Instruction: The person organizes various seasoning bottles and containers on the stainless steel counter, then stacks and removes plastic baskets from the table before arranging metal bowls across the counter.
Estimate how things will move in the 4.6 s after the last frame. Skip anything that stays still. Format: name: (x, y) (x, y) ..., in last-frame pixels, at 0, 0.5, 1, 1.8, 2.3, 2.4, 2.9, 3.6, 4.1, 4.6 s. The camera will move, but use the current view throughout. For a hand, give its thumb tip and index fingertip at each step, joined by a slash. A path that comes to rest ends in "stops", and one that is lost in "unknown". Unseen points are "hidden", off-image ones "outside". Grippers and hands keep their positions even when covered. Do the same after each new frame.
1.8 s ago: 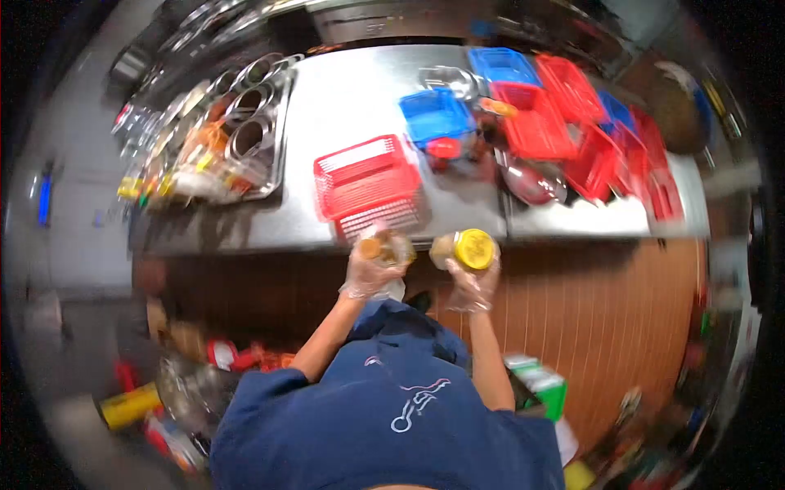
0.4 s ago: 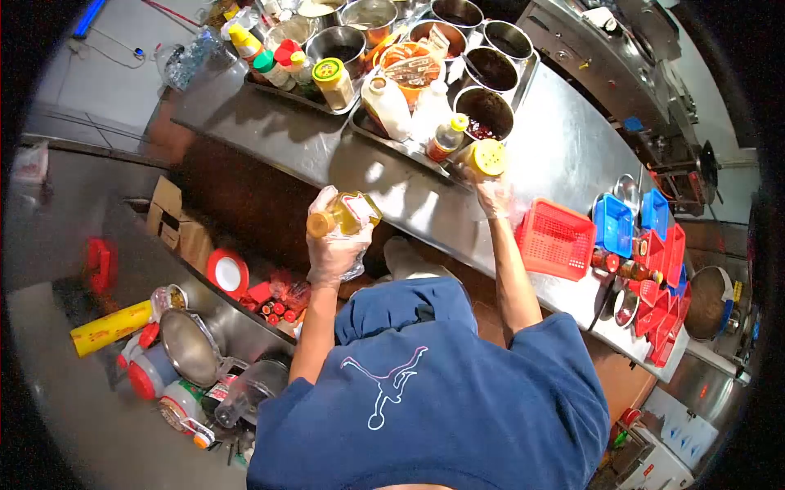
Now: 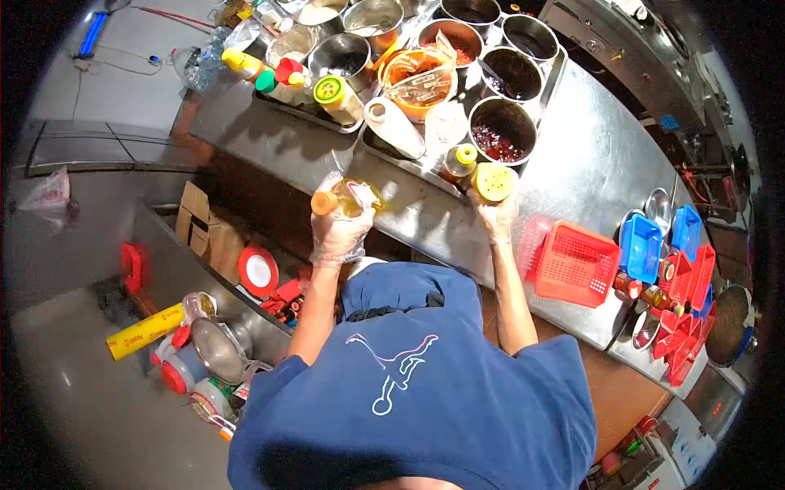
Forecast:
oil bottle with orange cap: (347, 200) (306, 159) (216, 107) (236, 92) hidden hidden hidden hidden hidden hidden
left hand: (370, 210)/(342, 178) (334, 168)/(308, 146) (232, 109)/(227, 103) (249, 99)/(246, 100) (316, 175)/(314, 167) (362, 213)/(362, 207) (513, 321)/(517, 313) (610, 302)/(620, 285) (620, 310)/(632, 287) (630, 298)/(635, 281)
right hand: (472, 190)/(500, 170) (469, 196)/(517, 172) (456, 188)/(499, 189) (416, 202)/(452, 214) (453, 280)/(487, 295) (461, 303)/(491, 314) (499, 377)/(514, 383) (607, 381)/(615, 384) (645, 340)/(669, 345) (648, 329)/(665, 321)

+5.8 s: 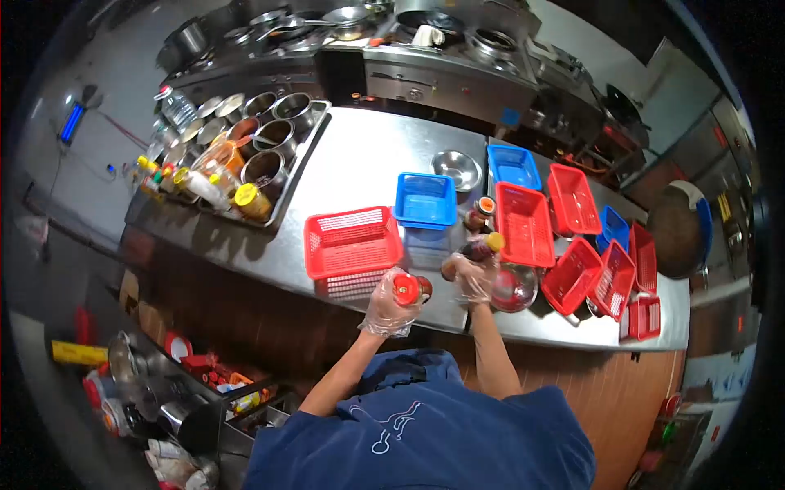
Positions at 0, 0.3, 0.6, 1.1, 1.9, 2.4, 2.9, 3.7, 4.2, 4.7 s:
sauce jar with red lid: (411, 289) (312, 304) (223, 312) (163, 275) (140, 210) (149, 197) (154, 188) hidden hidden hidden
dark sauce bottle with yellow cap: (472, 254) (422, 270) (320, 289) (221, 248) (167, 218) (150, 207) (154, 197) stops
left hand: (420, 292)/(403, 273) (325, 308)/(299, 291) (234, 315)/(209, 302) (167, 274)/(153, 273) (144, 207)/(136, 207) (151, 199)/(147, 193) (154, 190)/(154, 185) (178, 247)/(178, 249) (252, 299)/(251, 298) (451, 223)/(451, 203)
right hand: (454, 255)/(468, 245) (393, 276)/(409, 257) (281, 299)/(293, 272) (195, 259)/(194, 242) (147, 222)/(152, 209) (134, 206)/(137, 194) (139, 196)/(140, 184) (169, 246)/(179, 236) (248, 335)/(260, 342) (359, 363)/(370, 366)

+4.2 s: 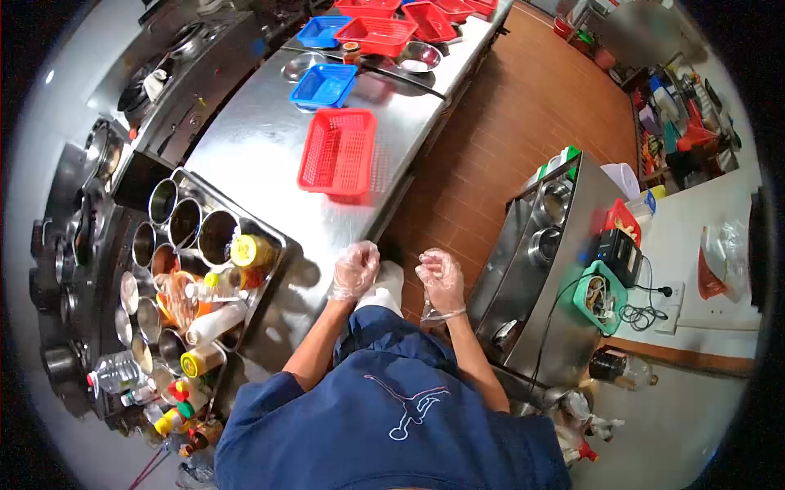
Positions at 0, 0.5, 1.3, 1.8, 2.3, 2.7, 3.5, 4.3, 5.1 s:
small jar with orange-labelled lid: (351, 54) (351, 54) (376, 47) (398, 138) (322, 328) (275, 410) (210, 422) (212, 416) (212, 416)
red plastic basket: (337, 152) (337, 152) (337, 152) (337, 152) (337, 152) (337, 152) (337, 152) (337, 152) (370, 138)
left hand: (375, 254)/(372, 256) (359, 58)/(342, 54) (392, 49)/(374, 46) (412, 125)/(383, 122) (334, 316)/(303, 337) (277, 398)/(263, 416) (210, 412)/(200, 428) (301, 329)/(307, 333) (388, 167)/(393, 171)
right hand: (418, 269)/(427, 252) (460, 161)/(464, 153) (463, 120)/(461, 114) (412, 146)/(389, 128) (344, 332)/(313, 325) (309, 387)/(271, 382) (265, 382)/(258, 366) (328, 330)/(328, 313) (476, 172)/(474, 166)

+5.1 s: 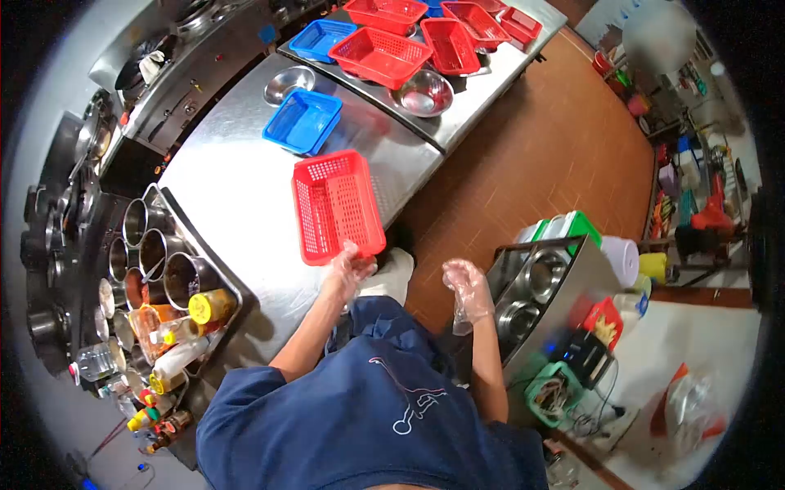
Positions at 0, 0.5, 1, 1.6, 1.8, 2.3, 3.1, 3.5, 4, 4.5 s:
red plastic basket: (337, 207) (366, 148) (366, 154) (383, 144) (382, 141) (394, 121) (419, 84) (421, 78) (425, 66) (456, 46)
red plastic basket: (380, 56) (380, 56) (392, 67) (382, 137) (381, 139) (388, 131) (411, 92) (416, 84) (421, 73) (448, 56)
red plastic basket: (449, 45) (449, 45) (449, 45) (449, 45) (449, 45) (449, 45) (446, 48) (418, 74) (420, 73) (447, 57)
left hand: (352, 245)/(360, 246) (428, 181)/(441, 194) (339, 191)/(346, 198) (391, 176)/(393, 176) (383, 170)/(384, 172) (392, 157)/(393, 158) (401, 102)/(405, 105) (395, 93)/(402, 102) (415, 77)/(409, 83) (442, 57)/(435, 57)
right hand: (448, 274)/(449, 265) (419, 73)/(418, 79) (431, 85)/(429, 85) (430, 146)/(429, 151) (428, 147)/(436, 152) (474, 64)/(484, 66) (485, 51)/(480, 52) (457, 64)/(456, 64) (508, 33)/(504, 42) (500, 34)/(500, 38)

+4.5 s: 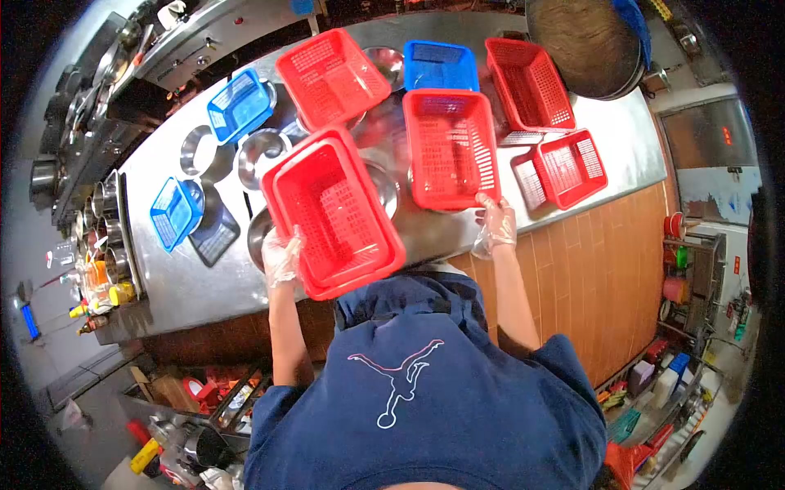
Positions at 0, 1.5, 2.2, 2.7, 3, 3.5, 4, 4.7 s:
red plastic basket: (331, 217) (436, 162) (468, 152) (525, 197) (511, 200) (475, 189) (466, 189) (469, 186)
red plastic basket: (331, 214) (437, 160) (469, 149) (526, 195) (512, 198) (477, 187) (467, 188) (470, 185)
red plastic basket: (332, 212) (436, 160) (469, 147) (527, 194) (513, 198) (476, 186) (466, 188) (469, 185)
red plastic basket: (451, 148) (437, 163) (469, 154) (527, 197) (512, 200) (477, 188) (466, 190) (469, 187)
red plastic basket: (332, 81) (330, 79) (394, 143) (523, 200) (510, 202) (477, 189) (468, 190) (470, 187)
red plastic basket: (569, 169) (569, 169) (569, 169) (569, 169) (569, 169) (569, 169) (571, 170) (544, 200)
left hand: (300, 227)/(298, 218) (315, 120)/(313, 130) (397, 190)/(400, 184) (488, 230)/(484, 223) (472, 231)/(471, 228) (438, 223)/(439, 223) (417, 224)/(418, 221) (444, 209)/(435, 202)
right hand: (480, 194)/(480, 196) (469, 171)/(481, 160) (514, 173)/(505, 146) (553, 223)/(556, 204) (538, 224)/(541, 210) (509, 203)/(515, 200) (575, 195)/(568, 198) (561, 238)/(557, 230)

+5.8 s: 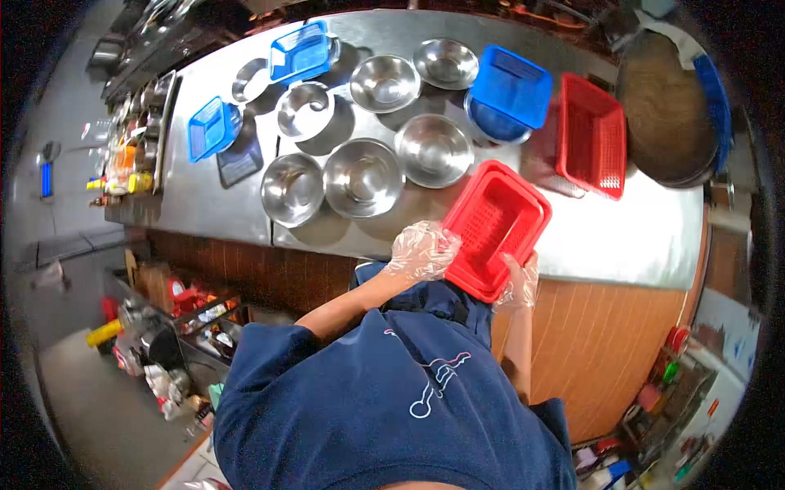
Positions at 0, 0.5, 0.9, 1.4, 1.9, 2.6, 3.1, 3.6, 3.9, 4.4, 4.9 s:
red plastic basket: (494, 232) (471, 222) stops
red plastic basket: (494, 232) (474, 224) (474, 224) (474, 224) (474, 224) (474, 224) hidden hidden hidden hidden hidden
red plastic basket: (494, 232) (474, 224) (474, 224) (474, 224) (474, 224) (474, 224) hidden hidden hidden hidden hidden
red plastic basket: (494, 233) (474, 224) (474, 224) (474, 224) (474, 224) (474, 224) hidden hidden hidden hidden hidden
blue plastic basket: (210, 129) (210, 129) (206, 124) (294, 45) (296, 45) (312, 42) (327, 83) (485, 238) (487, 221) (498, 221) (492, 219)
blue plastic basket: (299, 53) (299, 53) (299, 53) (299, 53) (299, 53) (311, 45) (325, 88) (483, 241) (485, 224) (497, 223) (491, 221)
blue plastic basket: (512, 86) (512, 86) (512, 86) (512, 86) (525, 91) (478, 101) (365, 107) (508, 231) (520, 220) (499, 219) (492, 217)
left hand: (449, 240)/(439, 241) (233, 150)/(240, 149) (210, 138)/(210, 136) (267, 60)/(267, 69) (267, 58)/(270, 62) (284, 40)/(288, 45) (294, 85)/(296, 95) (454, 195)/(443, 205) (458, 198)/(453, 207) (467, 235)/(458, 213) (434, 225)/(435, 214)
right hand: (508, 254)/(520, 241) (529, 199)/(546, 198) (456, 151)/(467, 145) (526, 128)/(536, 135) (540, 129)/(540, 135) (495, 146)/(497, 145) (393, 141)/(400, 139) (517, 289)/(517, 293) (527, 278)/(521, 279) (555, 242)/(550, 249) (591, 185)/(584, 181)

